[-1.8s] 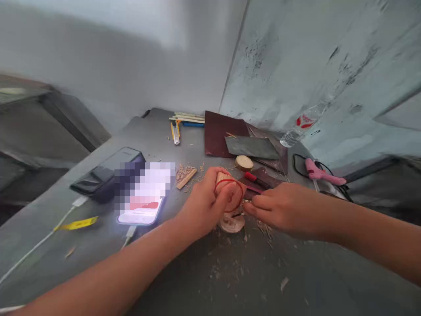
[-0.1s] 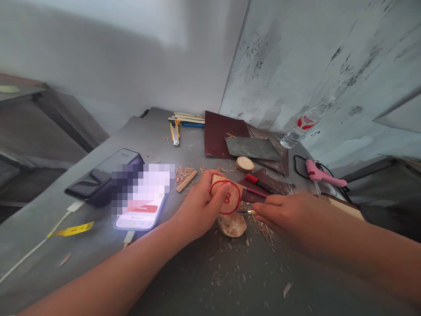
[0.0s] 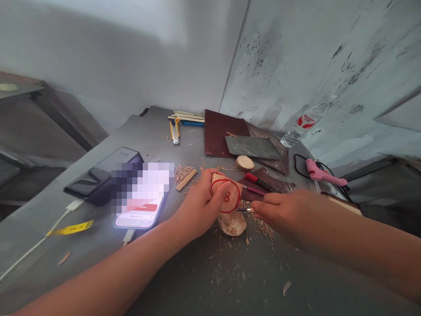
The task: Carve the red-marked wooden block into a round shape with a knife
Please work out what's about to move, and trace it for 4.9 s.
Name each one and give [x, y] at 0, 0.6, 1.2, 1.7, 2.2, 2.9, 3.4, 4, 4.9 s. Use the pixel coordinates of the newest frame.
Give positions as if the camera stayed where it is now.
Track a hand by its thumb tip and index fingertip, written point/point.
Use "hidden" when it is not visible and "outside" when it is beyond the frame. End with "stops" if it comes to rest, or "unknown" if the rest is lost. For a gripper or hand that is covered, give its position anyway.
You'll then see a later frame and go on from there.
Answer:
carving knife with wooden handle: [258, 211] [258, 209] [257, 209] [258, 210] [256, 212] [252, 220] [254, 220] [257, 222] [262, 217]
left hand: [227, 183]/[225, 181] [229, 184]/[225, 180] [228, 185]/[225, 181] [230, 185]/[226, 181] [230, 185]/[227, 180] [227, 184]/[224, 181] [224, 175]/[223, 182] [220, 176]/[224, 182] [226, 177]/[222, 184]
right hand: [277, 212]/[261, 217] [257, 208]/[272, 219] [259, 208]/[271, 219] [254, 210]/[271, 221] [252, 211]/[273, 222] [273, 233]/[251, 225] [255, 221]/[250, 224] [258, 223]/[244, 223] [266, 218]/[261, 215]

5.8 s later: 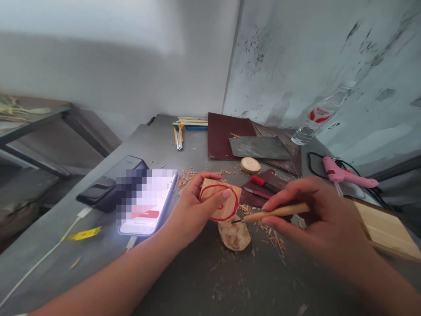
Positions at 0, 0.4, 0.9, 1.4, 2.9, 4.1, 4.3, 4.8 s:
carving knife with wooden handle: [271, 213] [280, 197] [269, 202] [261, 206] [252, 199] [253, 192] [256, 197] [259, 199]
left hand: [232, 191]/[219, 179] [225, 178]/[216, 186] [214, 173]/[209, 185] [217, 174]/[208, 190] [212, 176]/[205, 192] stops
right hand: [264, 216]/[279, 203] [263, 193]/[258, 200] [251, 175]/[258, 212] [265, 172]/[275, 218] [259, 167]/[269, 201] [256, 163]/[266, 193] [258, 168]/[268, 200] [269, 170]/[275, 204]

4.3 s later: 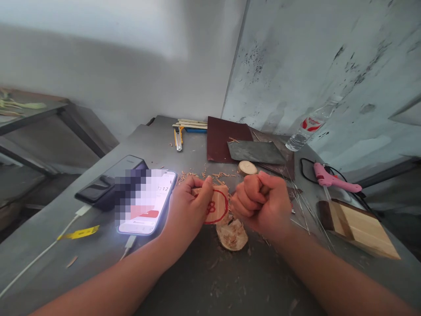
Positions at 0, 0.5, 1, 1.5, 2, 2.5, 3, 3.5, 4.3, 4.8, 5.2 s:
carving knife with wooden handle: [255, 197] [258, 199] [253, 196] [244, 195] [254, 197] [255, 195] [252, 195] [246, 198] [247, 221] stops
left hand: [214, 178]/[206, 193] [211, 177]/[204, 193] [211, 177]/[204, 193] [212, 177]/[205, 193] [212, 178]/[204, 193] [213, 177]/[205, 192] [213, 178]/[205, 193] [214, 177]/[205, 192] [222, 183]/[220, 188] [226, 184]/[226, 193] [227, 185]/[226, 194]
right hand: [257, 171]/[265, 201] [267, 173]/[271, 204] [259, 168]/[266, 200] [247, 168]/[257, 196] [262, 170]/[268, 200] [260, 168]/[267, 199] [256, 167]/[263, 197] [254, 160]/[246, 191] [285, 229]/[248, 220] [283, 221]/[249, 219] unknown

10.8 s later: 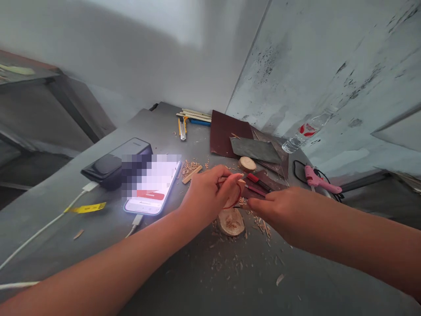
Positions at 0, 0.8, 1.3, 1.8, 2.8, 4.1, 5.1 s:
wooden block with red markings: [230, 191] [232, 193] [232, 194] [232, 194] [219, 192] [228, 187] [229, 193]
carving knife with wooden handle: [254, 208] [250, 211] [249, 210] [251, 210] [256, 210] [260, 209] [268, 207]
left hand: [238, 175]/[236, 182] [240, 177]/[237, 182] [241, 178]/[238, 184] [239, 178]/[236, 184] [228, 165]/[224, 181] [238, 179]/[231, 176] [246, 199]/[234, 187]
right hand: [276, 213]/[260, 215] [272, 214]/[255, 214] [270, 212]/[250, 209] unknown

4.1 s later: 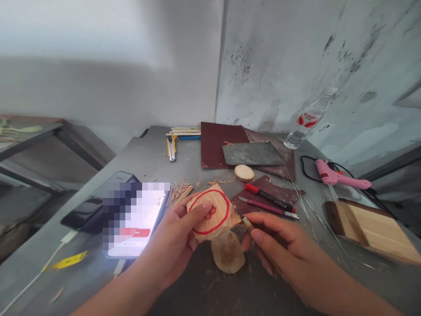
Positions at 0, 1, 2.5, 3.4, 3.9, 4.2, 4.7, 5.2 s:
wooden block with red markings: [212, 212] [208, 224] [214, 229] [218, 230] [218, 228] [219, 229] [221, 232] [222, 234]
carving knife with wooden handle: [255, 235] [262, 234] [266, 239] [269, 235] [267, 233] [268, 233] [269, 230] [269, 229]
left hand: [218, 203]/[217, 196] [230, 229]/[217, 213] [235, 234]/[223, 221] [239, 236]/[231, 232] [235, 235]/[228, 236] [237, 235]/[230, 236] [237, 237]/[229, 239] [236, 237]/[229, 240]
right hand: [248, 229]/[236, 226] [257, 235]/[237, 220] [263, 241]/[247, 254] [267, 235]/[245, 229] [260, 232]/[240, 225] [261, 233]/[243, 228] [268, 232]/[249, 227] [271, 233]/[255, 230]

